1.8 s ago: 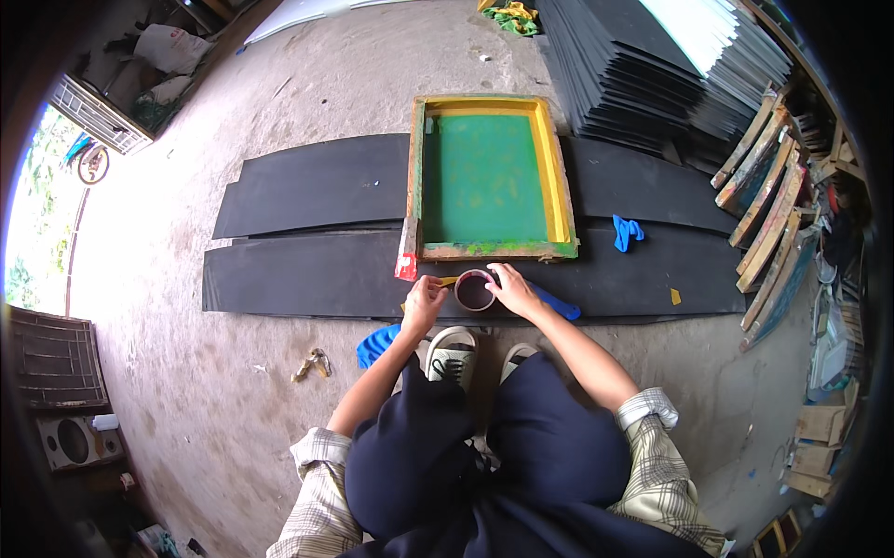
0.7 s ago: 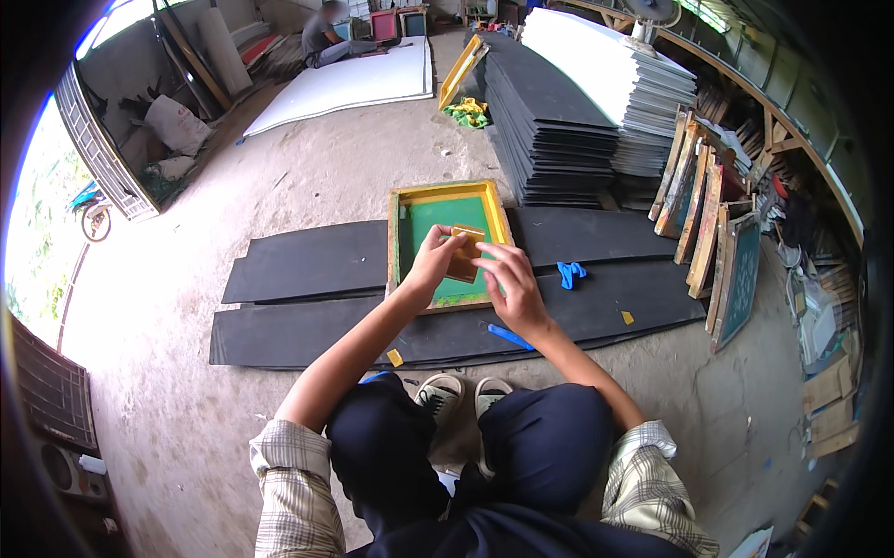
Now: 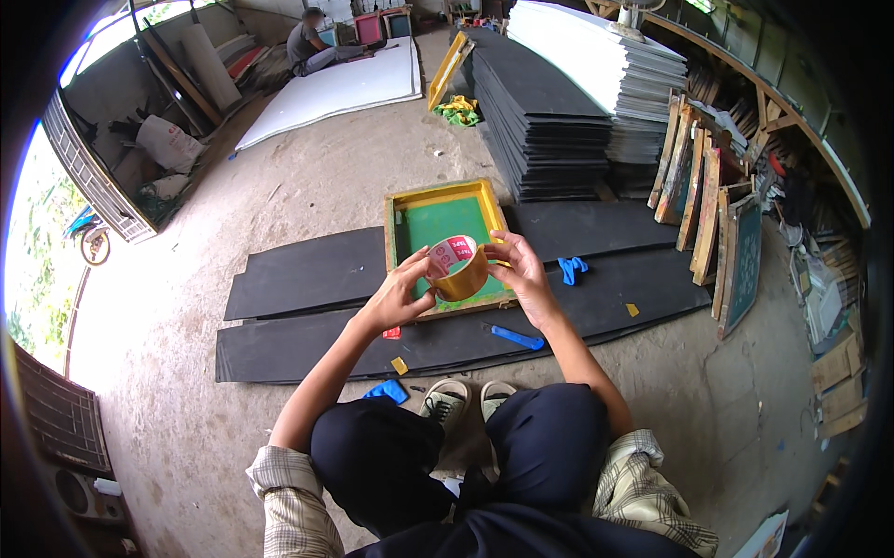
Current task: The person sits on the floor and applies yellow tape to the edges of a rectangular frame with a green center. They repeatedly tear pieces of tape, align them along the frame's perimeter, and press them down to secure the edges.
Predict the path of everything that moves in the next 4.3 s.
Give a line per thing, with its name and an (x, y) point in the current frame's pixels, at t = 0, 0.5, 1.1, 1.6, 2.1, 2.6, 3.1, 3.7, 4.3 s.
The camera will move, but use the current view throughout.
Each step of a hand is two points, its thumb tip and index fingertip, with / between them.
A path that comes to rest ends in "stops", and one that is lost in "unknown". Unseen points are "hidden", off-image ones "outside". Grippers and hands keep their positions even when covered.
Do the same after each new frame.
roll of yellow tape: (457, 268) (467, 282) (437, 316) (439, 302) (440, 302) (438, 301) (434, 300) (369, 310) (374, 316)
strip of yellow tape: hidden hidden (494, 312) (485, 304) (486, 306) (485, 306) (486, 304) (454, 311) (456, 313)
left hand: (430, 297)/(439, 270) (453, 296)/(451, 280) (444, 309)/(431, 322) (446, 294)/(430, 302) (447, 293)/(432, 300) (446, 292)/(431, 299) (427, 286)/(422, 299) (378, 302)/(365, 308) (384, 309)/(375, 315)
right hand: (487, 267)/(491, 234) (490, 265)/(504, 253) (537, 305)/(553, 301) (519, 301)/(531, 295) (520, 304)/(533, 297) (519, 304)/(533, 296) (520, 308)/(544, 298) (523, 305)/(547, 298) (525, 300)/(537, 295)

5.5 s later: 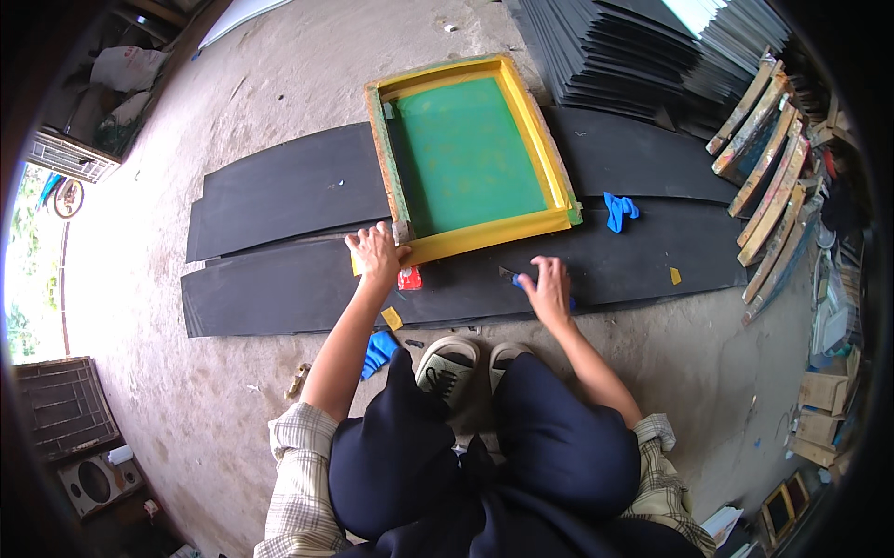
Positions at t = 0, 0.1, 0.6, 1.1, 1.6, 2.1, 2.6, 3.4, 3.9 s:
roll of yellow tape: (372, 257) (373, 252) (378, 256) (377, 256) (377, 256) (374, 256) (384, 255) (354, 234) (357, 254)
blue utility knife: (528, 285) (537, 288) (445, 296) (435, 290) (432, 290) (437, 303) (487, 236) (490, 239) (482, 287)
left hand: (405, 249)/(381, 235) (409, 245)/(390, 226) (412, 248)/(409, 244) (410, 247)/(410, 243) (409, 247)/(411, 244) (414, 248)/(410, 244) (414, 248)/(393, 239) (376, 242)/(366, 233) (418, 248)/(413, 231)
right hand: (525, 275)/(538, 259) (524, 293)/(533, 274) (437, 278)/(449, 265) (433, 273)/(441, 255) (431, 269)/(437, 259) (429, 289)/(438, 281) (482, 218)/(492, 209) (481, 227)/(486, 218) (476, 297)/(482, 278)

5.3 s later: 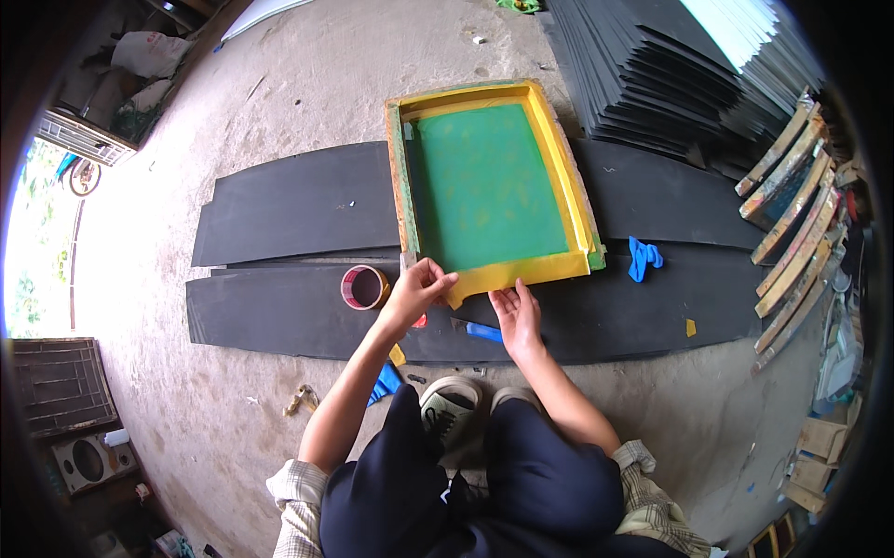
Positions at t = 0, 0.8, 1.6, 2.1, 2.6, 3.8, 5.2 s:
strip of yellow tape: (517, 273) (537, 252) (516, 261) (506, 284) (517, 292) (511, 274) (489, 309)
left hand: (455, 273)/(440, 283) (412, 294)/(403, 282) (431, 263)/(427, 264) (416, 277)/(408, 276) (420, 296)/(413, 294) (383, 266)/(382, 266) (405, 299)/(399, 295)
right hand: (518, 278)/(508, 280) (658, 238)/(671, 225) (599, 249)/(614, 233) (594, 282)/(614, 261) (617, 288)/(639, 274) (630, 275)/(656, 264) (577, 300)/(578, 291)

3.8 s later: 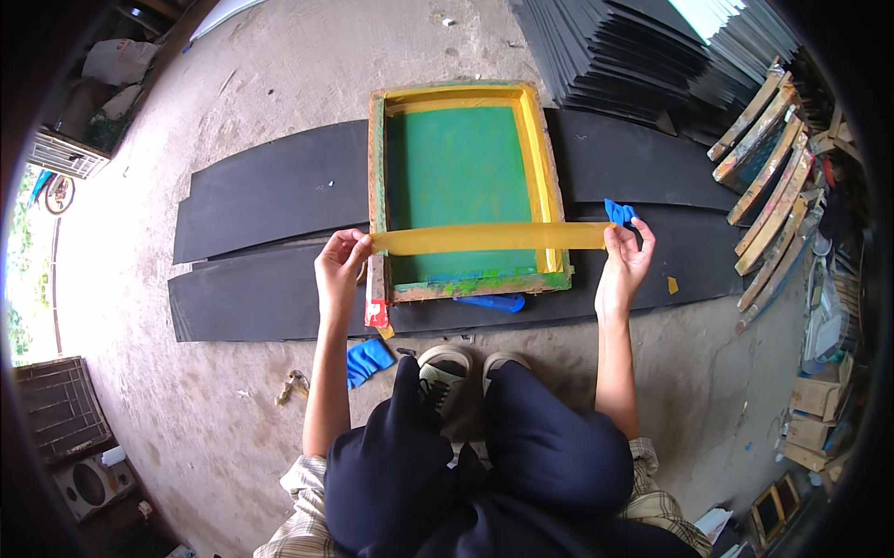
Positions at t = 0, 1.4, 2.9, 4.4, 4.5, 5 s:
strip of yellow tape: (492, 237) (471, 270) (472, 276) (470, 277) (474, 276) (478, 278)
left hand: (365, 237)/(364, 238) (388, 273)/(381, 269) (386, 278)/(388, 273) (385, 279)/(388, 270) (388, 281)/(388, 272) (492, 279)/(523, 273)
right hand: (609, 229)/(633, 219) (558, 262)/(558, 252) (553, 263)/(544, 246) (554, 263)/(543, 244) (557, 263)/(553, 246) (559, 273)/(566, 262)

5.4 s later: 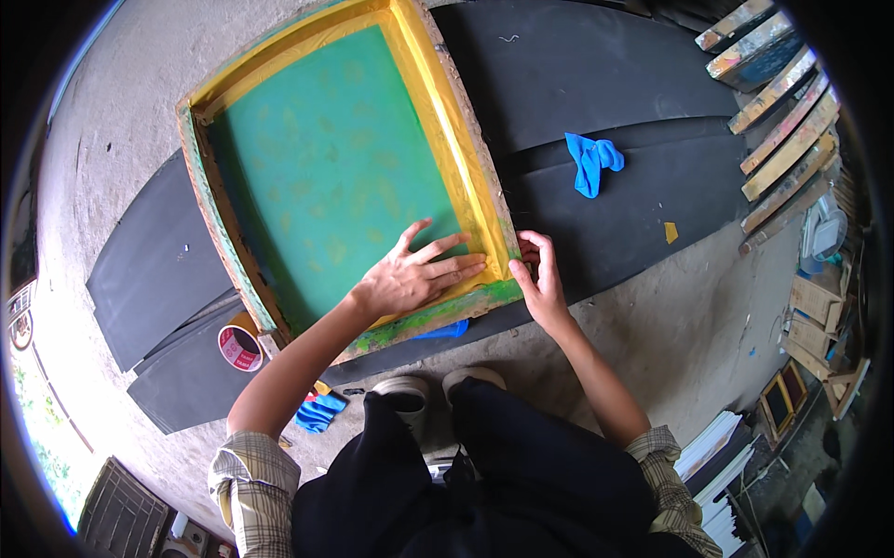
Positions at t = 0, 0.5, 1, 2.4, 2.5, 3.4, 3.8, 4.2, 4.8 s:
strip of yellow tape: (405, 301) (400, 306) (388, 308) (400, 306) (398, 308) (396, 299) stops
left hand: (450, 291)/(483, 268) (459, 286)/(487, 271) (479, 312)/(488, 253) (435, 300)/(472, 282) (447, 295)/(482, 273) (299, 320)/(299, 310) (273, 343)/(269, 336) (276, 359)/(272, 354) (291, 330)/(288, 327)
right hand: (508, 263)/(517, 236) (509, 258)/(517, 231) (507, 257)/(515, 228) (501, 263)/(513, 229) (503, 261)/(515, 226) (498, 249)/(502, 219) (338, 331)/(321, 315) (312, 328)/(294, 320) (310, 313)/(300, 294)

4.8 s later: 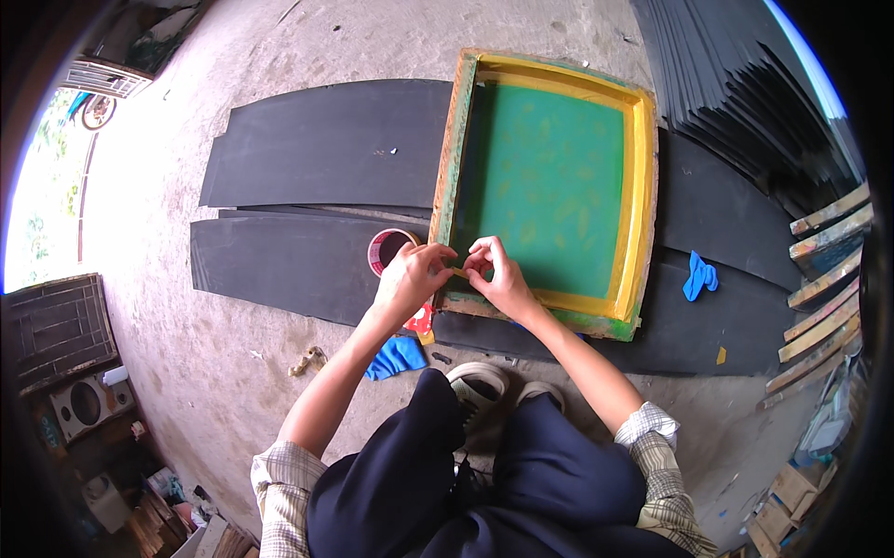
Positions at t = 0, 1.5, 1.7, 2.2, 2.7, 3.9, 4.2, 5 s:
strip of yellow tape: (542, 297) (523, 295) (523, 295) (519, 294) (521, 294) (519, 288) stops
left hand: (449, 270)/(445, 267) (455, 267)/(436, 275) (459, 268)/(440, 273) (448, 276)/(440, 276) (462, 258)/(439, 269) (444, 263)/(437, 267) (443, 260)/(436, 265) (399, 240)/(391, 252)
right hand: (466, 270)/(474, 249) (581, 300)/(578, 280) (587, 312)/(586, 293) (577, 311)/(577, 297) stops

